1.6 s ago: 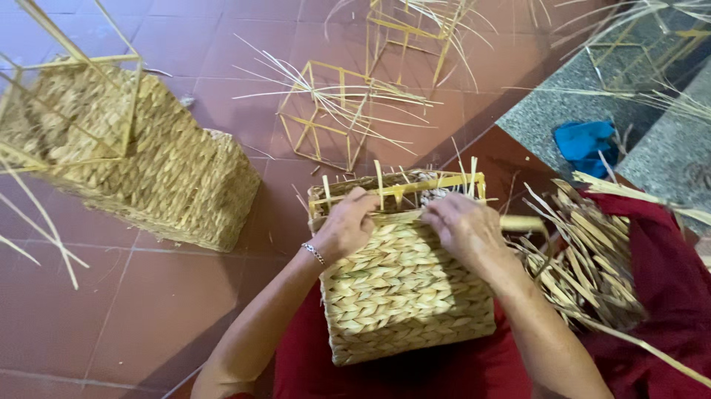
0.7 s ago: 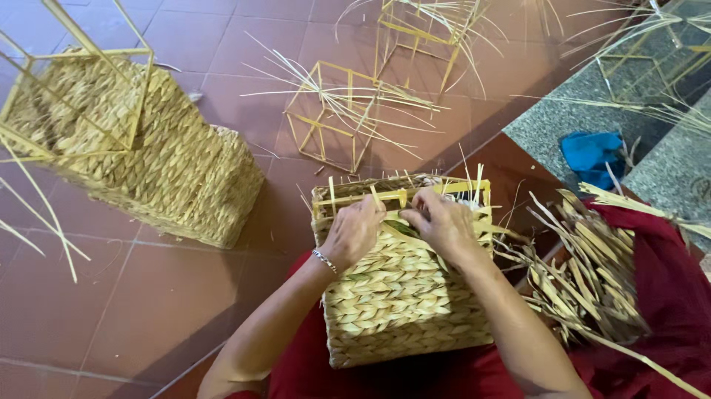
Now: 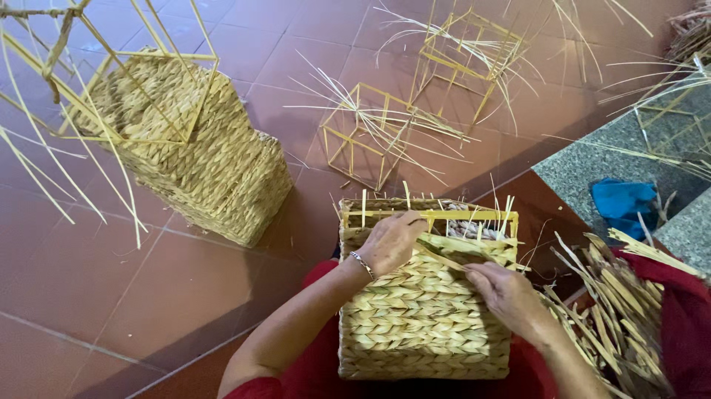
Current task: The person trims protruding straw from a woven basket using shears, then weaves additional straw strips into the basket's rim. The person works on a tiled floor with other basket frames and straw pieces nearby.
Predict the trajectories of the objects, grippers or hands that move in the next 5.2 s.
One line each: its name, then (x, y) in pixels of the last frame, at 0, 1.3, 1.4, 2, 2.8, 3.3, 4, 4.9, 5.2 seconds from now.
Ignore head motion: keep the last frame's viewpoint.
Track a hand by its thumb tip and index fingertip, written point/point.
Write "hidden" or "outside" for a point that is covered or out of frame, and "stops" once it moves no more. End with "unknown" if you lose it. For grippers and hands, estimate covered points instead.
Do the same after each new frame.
left hand: (411, 233)/(424, 226) (413, 238)/(419, 237) (411, 233)/(406, 232) (390, 163)/(379, 166) (408, 227)/(410, 225) (422, 231)/(435, 220) (417, 250)/(438, 221) (394, 227)/(423, 212) (410, 224)/(399, 226)
right hand: (470, 281)/(465, 274) (424, 256)/(432, 241) (430, 254)/(436, 243) (430, 262)/(426, 239) (429, 262)/(429, 237) (428, 265)/(428, 240) (423, 273)/(424, 248) stops

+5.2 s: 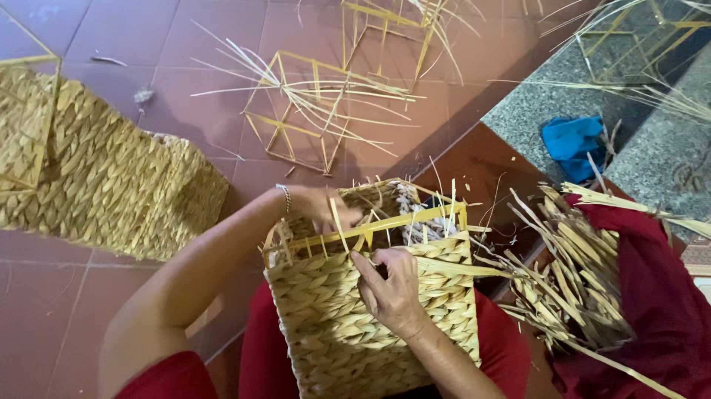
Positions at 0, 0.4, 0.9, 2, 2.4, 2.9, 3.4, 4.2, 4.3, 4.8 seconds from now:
partly woven straw basket: (372, 297) (371, 301) (370, 302) (356, 330) (347, 309) (336, 303) (340, 303) (335, 307) (337, 308) (348, 320)
long flat straw strip: hidden hidden hidden hidden hidden hidden hidden hidden (554, 301) (512, 316)
left hand: (351, 216)/(343, 216) (379, 237)/(385, 234) (381, 229)/(403, 208) (345, 266)/(344, 255) (336, 251)/(331, 264) (334, 255)/(321, 267) (334, 261)/(326, 265) (334, 276)/(330, 249) (335, 278)/(331, 253) (347, 271)/(341, 242)
right hand: (365, 277)/(355, 255) (374, 264)/(373, 248) (397, 245)/(392, 221) (402, 319)/(422, 316) (431, 305)/(439, 309) (470, 290)/(461, 303) (579, 304)/(580, 302) (533, 283)/(540, 282) (530, 272)/(537, 272) (440, 275)/(439, 260)

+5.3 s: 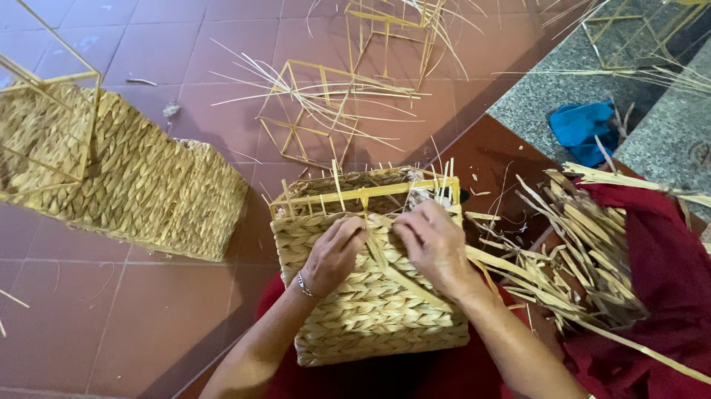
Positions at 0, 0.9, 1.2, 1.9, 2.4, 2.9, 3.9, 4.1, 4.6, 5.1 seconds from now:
long flat straw strip: (478, 257) (514, 222) (501, 212) (499, 239) (505, 288) (501, 269) (510, 217) (512, 212) (511, 234) (510, 247)
left hand: (362, 238)/(365, 231) (383, 224)/(389, 210) (388, 221)/(383, 210) (386, 203)/(380, 194) (387, 204)/(394, 201) (389, 208)/(405, 196) (396, 219)/(395, 216) (399, 213)/(390, 212) (394, 205)/(395, 199) (415, 233)/(412, 212)
right hand: (397, 224)/(400, 224) (420, 208)/(424, 200) (414, 192)/(417, 192) (415, 209)/(428, 212) (418, 243)/(424, 239) (421, 237)/(427, 231) (416, 205)/(431, 199) (411, 209)/(433, 209) (429, 243)/(442, 222) (438, 198)/(431, 189)

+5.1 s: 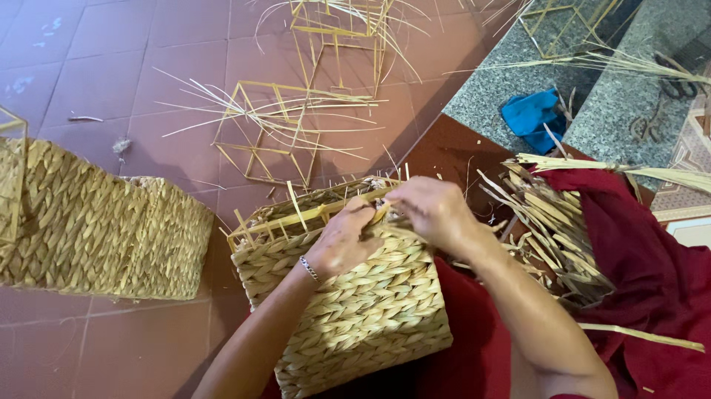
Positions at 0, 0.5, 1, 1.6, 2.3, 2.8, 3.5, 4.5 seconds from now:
long flat straw strip: (472, 246) (447, 256) (434, 254) (511, 249) (503, 205) (496, 209) (485, 222) (445, 236)
left hand: (381, 242)/(376, 222) (372, 231)/(372, 226) (373, 213)/(377, 198) (382, 212)/(397, 202) (403, 226)/(394, 221) (385, 218)/(383, 217) (393, 216)/(402, 203) (397, 218)/(395, 205)
right hand: (398, 205)/(389, 198) (393, 212)/(412, 204) (412, 217)/(425, 216) (418, 250)/(424, 243) (418, 197)/(418, 193) (404, 207)/(420, 203) (411, 259)/(417, 224) (407, 202)/(410, 196)

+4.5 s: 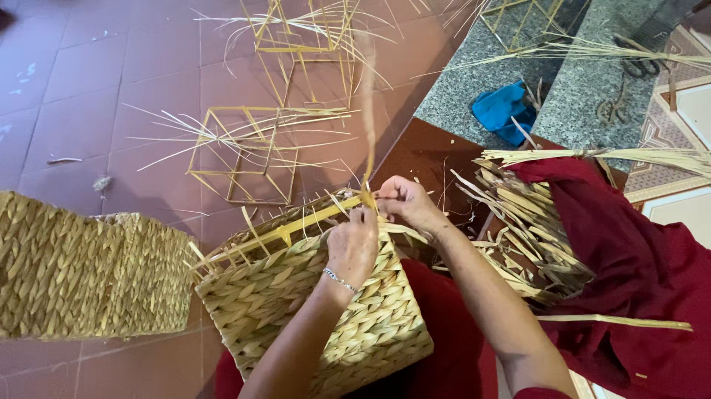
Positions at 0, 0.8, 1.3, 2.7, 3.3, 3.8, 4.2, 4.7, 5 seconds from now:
partly woven straw basket: (315, 301) (319, 298) (304, 289) (306, 286) (313, 307) (321, 308) (321, 303) (318, 305) (322, 300)
long flat straw strip: (417, 235) (420, 255) (397, 262) (420, 258) (423, 265) (428, 259) (426, 255) hidden hidden
long flat straw strip: hidden hidden hidden (512, 276) (482, 231) (473, 206) (479, 209) (483, 216) (479, 206)
left hand: (368, 222)/(365, 210) (299, 270)/(303, 262) (354, 225)/(346, 220) (362, 220)/(353, 201) (358, 218)/(364, 214) (369, 217)/(371, 214) (370, 217)/(371, 227) (371, 220)/(367, 222) (380, 216)/(378, 230)
right hand: (378, 206)/(381, 199) (391, 200)/(389, 196) (400, 197)/(385, 192) (452, 255)/(456, 244) (424, 223)/(422, 217) (395, 214)/(394, 211) (397, 222)/(401, 216) (415, 222)/(415, 220) (394, 194)/(394, 193)

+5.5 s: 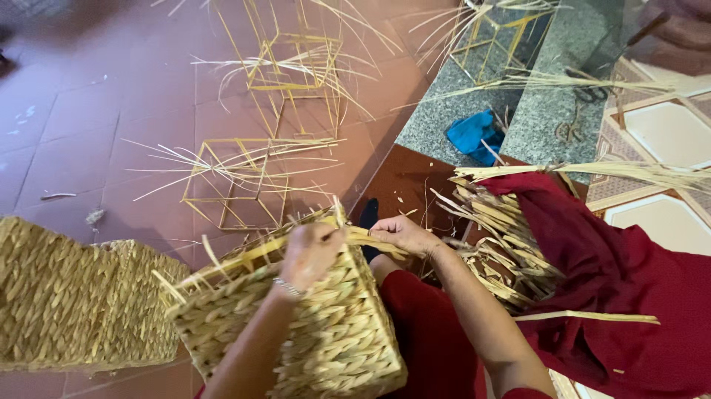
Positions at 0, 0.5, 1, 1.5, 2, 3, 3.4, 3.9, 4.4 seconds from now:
partly woven straw basket: (289, 316) (292, 318) (293, 331) (277, 347) (281, 342) (284, 338) (281, 343) (285, 338) (287, 332)
long flat straw strip: (389, 246) (311, 307) (283, 322) (328, 281) (340, 289) hidden hidden hidden hidden
left hand: (341, 233)/(338, 249) (208, 313)/(223, 309) (203, 329)/(208, 324) (207, 340)/(207, 322) (209, 335)/(200, 325) (232, 318)/(240, 306) (251, 337)/(244, 321) (231, 331)/(226, 327) (240, 300)/(233, 284)
right hand: (373, 236)/(371, 241) (307, 317)/(306, 316) (279, 327)/(281, 326) (245, 316)/(253, 305) (257, 303)/(266, 289) (254, 358)/(252, 339) (244, 315)/(247, 307) (251, 303)/(267, 293) (279, 327)/(280, 304)

